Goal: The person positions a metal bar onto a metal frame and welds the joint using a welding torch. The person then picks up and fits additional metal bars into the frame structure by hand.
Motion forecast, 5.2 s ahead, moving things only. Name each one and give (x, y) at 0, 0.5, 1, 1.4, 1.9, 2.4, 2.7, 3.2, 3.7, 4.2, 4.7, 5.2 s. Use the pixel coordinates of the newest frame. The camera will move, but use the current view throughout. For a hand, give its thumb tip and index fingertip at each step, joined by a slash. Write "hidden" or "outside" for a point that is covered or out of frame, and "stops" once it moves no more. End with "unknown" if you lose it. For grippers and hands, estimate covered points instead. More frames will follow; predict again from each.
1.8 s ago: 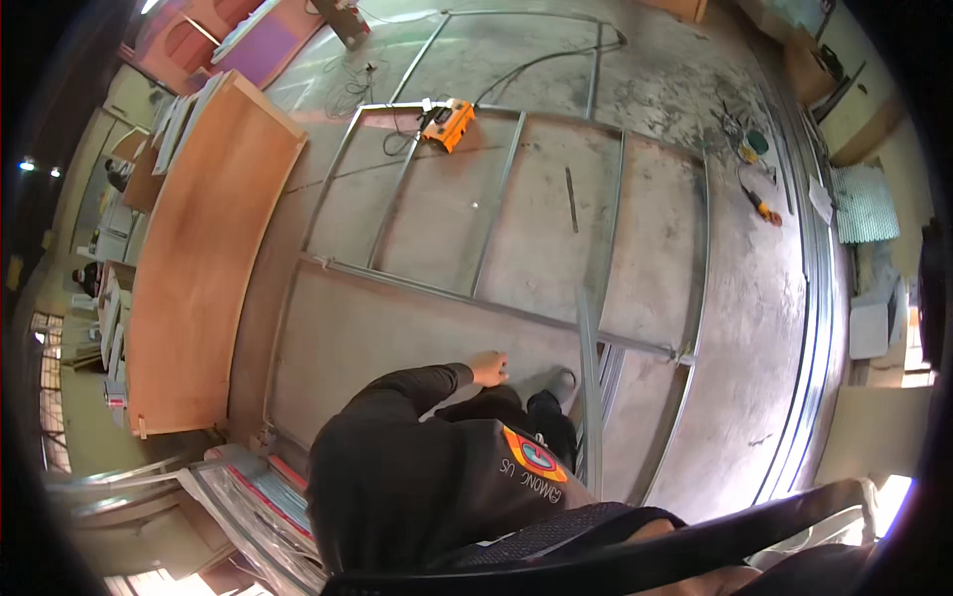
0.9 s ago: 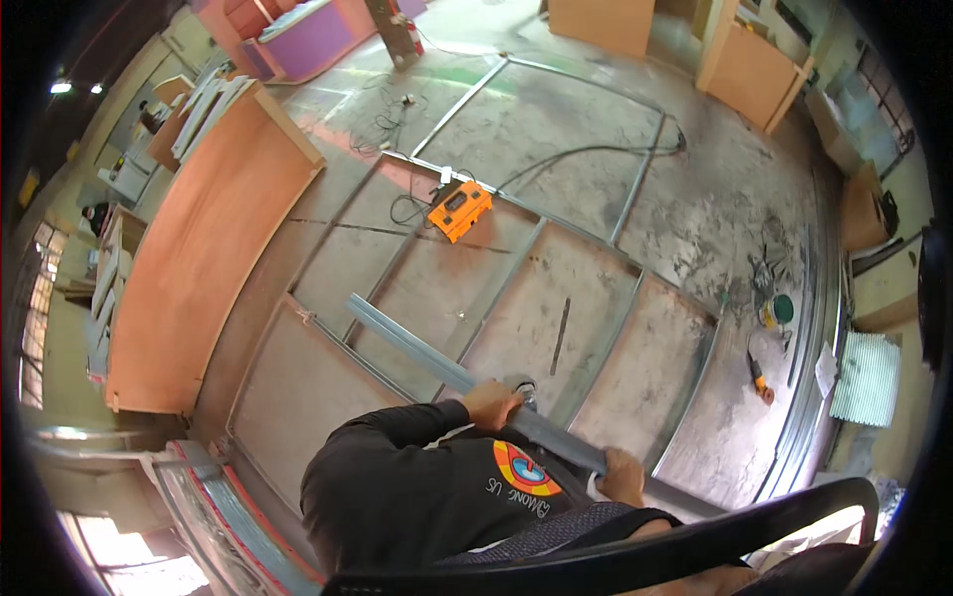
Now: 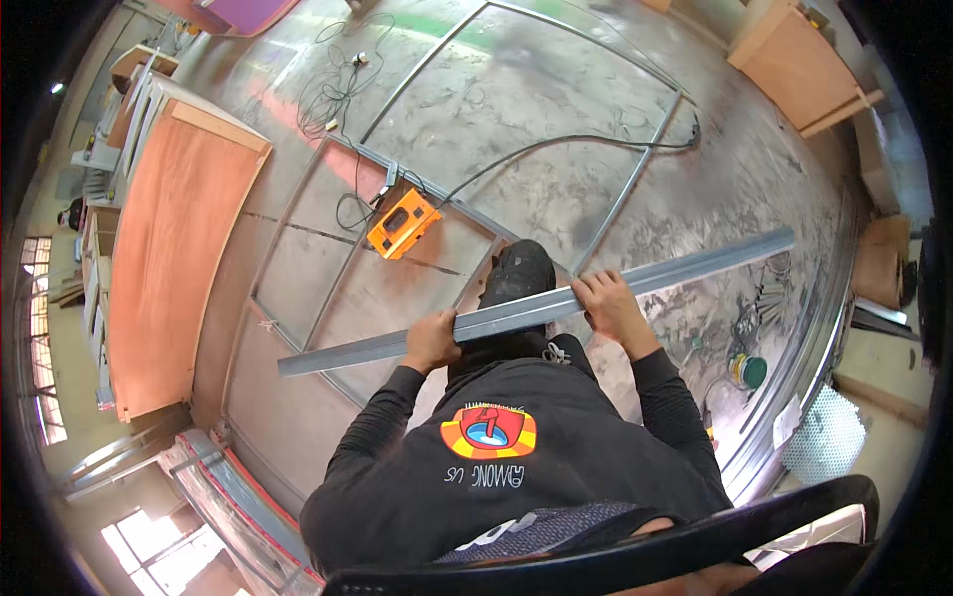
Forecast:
long gray metal bar: (529, 305) (537, 145) (542, 63) (549, 14) outside (539, 19) (533, 18) (516, 25) (505, 69) (496, 82) stops
long gray metal bar: (530, 316) (545, 172) (558, 96) (567, 44) (566, 25) (560, 39) (554, 38) (564, 40) (559, 58) (556, 71) (555, 72) (548, 79)
left hand: (453, 341)/(450, 324) (486, 228)/(480, 215) (509, 126)/(505, 114) (534, 70)/(527, 59) (540, 52)/(516, 50) (545, 50)/(559, 53) (543, 42)/(563, 48) (562, 36)/(571, 30) (562, 48)/(572, 41) (565, 53)/(572, 45) (561, 53)/(570, 45) (558, 58)/(569, 51)
right hand: (589, 307)/(577, 285) (580, 143)/(568, 135) (608, 76)/(591, 66) (605, 23)/(593, 20) outside (583, 7)/(572, 6) (567, 7)/(575, 2) (539, 21)/(539, 17) (525, 65)/(522, 63) (512, 81)/(505, 81) (515, 84)/(508, 85) (513, 89)/(513, 89)

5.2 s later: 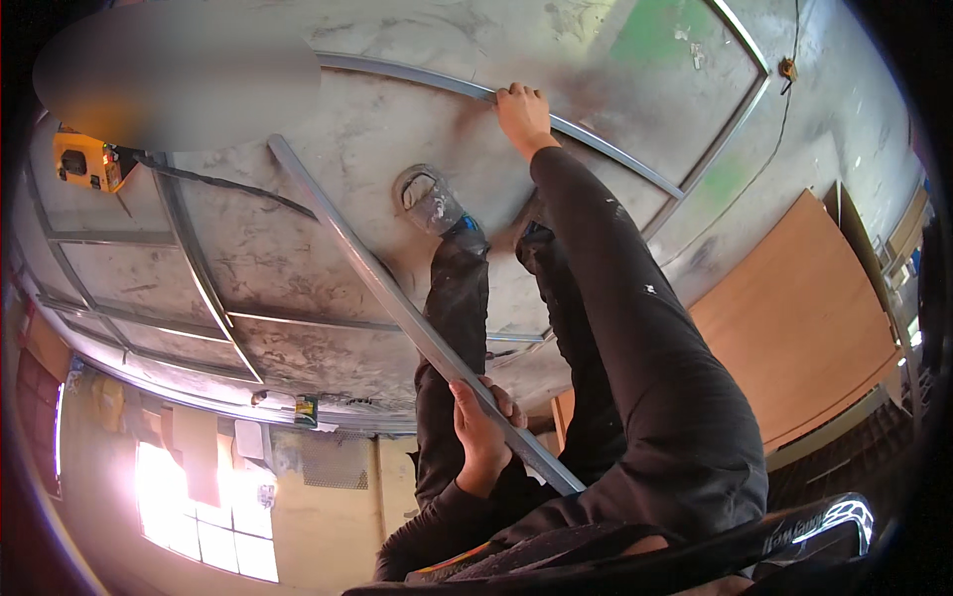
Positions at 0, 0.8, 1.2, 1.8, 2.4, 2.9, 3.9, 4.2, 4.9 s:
long gray metal bar: (488, 95) (462, 78) (432, 75) (450, 66) stops
long gray metal bar: (412, 323) (403, 321) (390, 326) (462, 306) (510, 348) (513, 341) (421, 310) (426, 276) (435, 264)
left hand: (449, 383)/(487, 383) (440, 385)/(480, 386) (430, 393)/(471, 388) (494, 354)/(534, 357) (467, 334)/(504, 321) (445, 285)/(489, 282) (362, 269)/(379, 265) (406, 264)/(394, 260) (404, 245)/(392, 241)
right hand: (500, 103)/(502, 100) (497, 96)/(495, 89) (478, 92)/(477, 81) (546, 152)/(550, 124) (606, 401)/(595, 384) (557, 415)/(559, 369) (568, 400)/(580, 387) (570, 350)/(577, 338) (563, 324)/(567, 310)

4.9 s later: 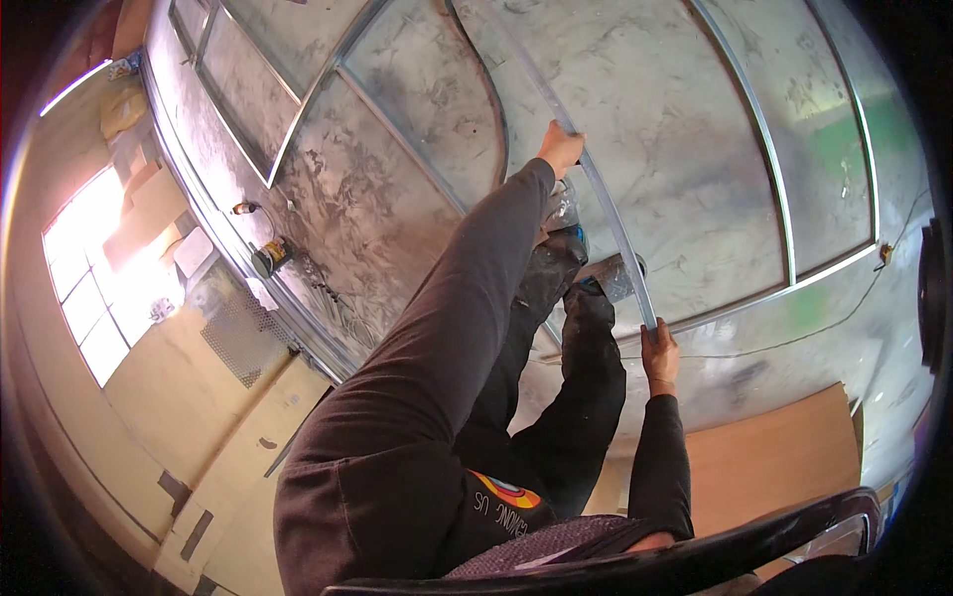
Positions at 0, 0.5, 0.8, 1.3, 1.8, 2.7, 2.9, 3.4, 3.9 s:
long gray metal bar: (593, 174) (588, 169) (587, 168) (583, 169) (599, 202) (638, 212) (638, 213) (644, 219) (627, 181)
left hand: (586, 135)/(572, 129) (584, 135)/(571, 128) (582, 135)/(567, 125) (582, 139)/(566, 133) (611, 229)/(613, 206) (626, 218)/(642, 217) (627, 217)/(641, 215) (626, 215)/(641, 213) (638, 192)/(646, 166)
right hand: (646, 328)/(658, 317) (643, 326)/(654, 315) (643, 324)/(656, 312) (638, 325)/(650, 314) (634, 310)/(645, 300) (646, 248)/(655, 238) (645, 245)/(653, 236) (666, 290)/(673, 292) (683, 277)/(680, 279)

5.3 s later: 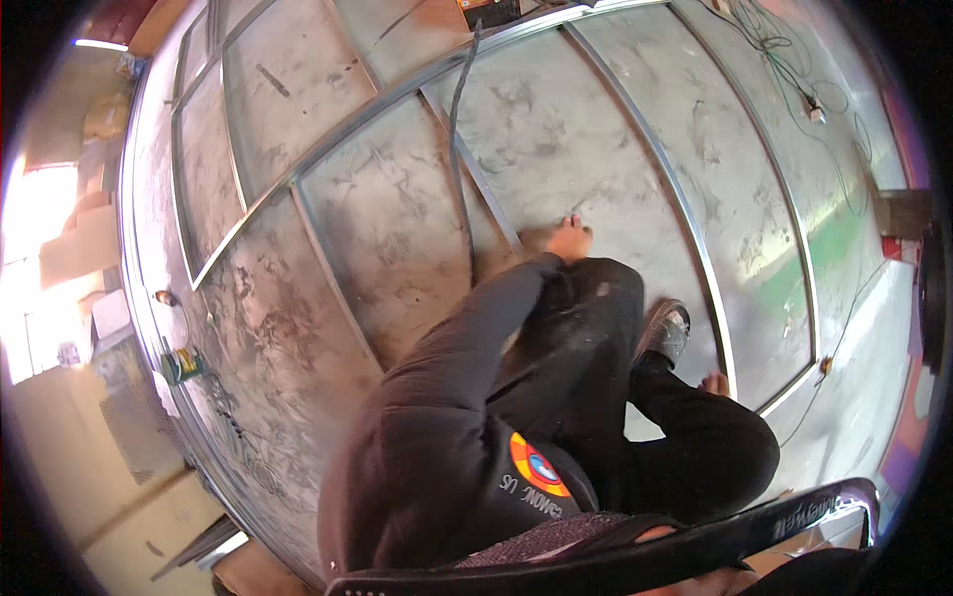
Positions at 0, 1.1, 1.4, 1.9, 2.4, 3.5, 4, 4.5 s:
black welding torch with cable: (422, 512) (422, 512) (421, 495) (406, 503) (302, 465) (736, 41) (737, 134) (719, 169)
left hand: (581, 241)/(581, 221) (416, 454)/(426, 465) (405, 455)/(413, 450) (405, 467)/(404, 463) (300, 462)/(302, 458) (497, 219)/(481, 215) (584, 248)/(567, 235) (762, 317)/(753, 242)
right hand: (704, 369)/(707, 367) (703, 213)/(709, 191) (720, 224)/(729, 207) (734, 246)/(743, 236) (792, 205)/(794, 200) (709, 48)/(708, 56) (720, 152)/(724, 162) (709, 193)/(722, 205)

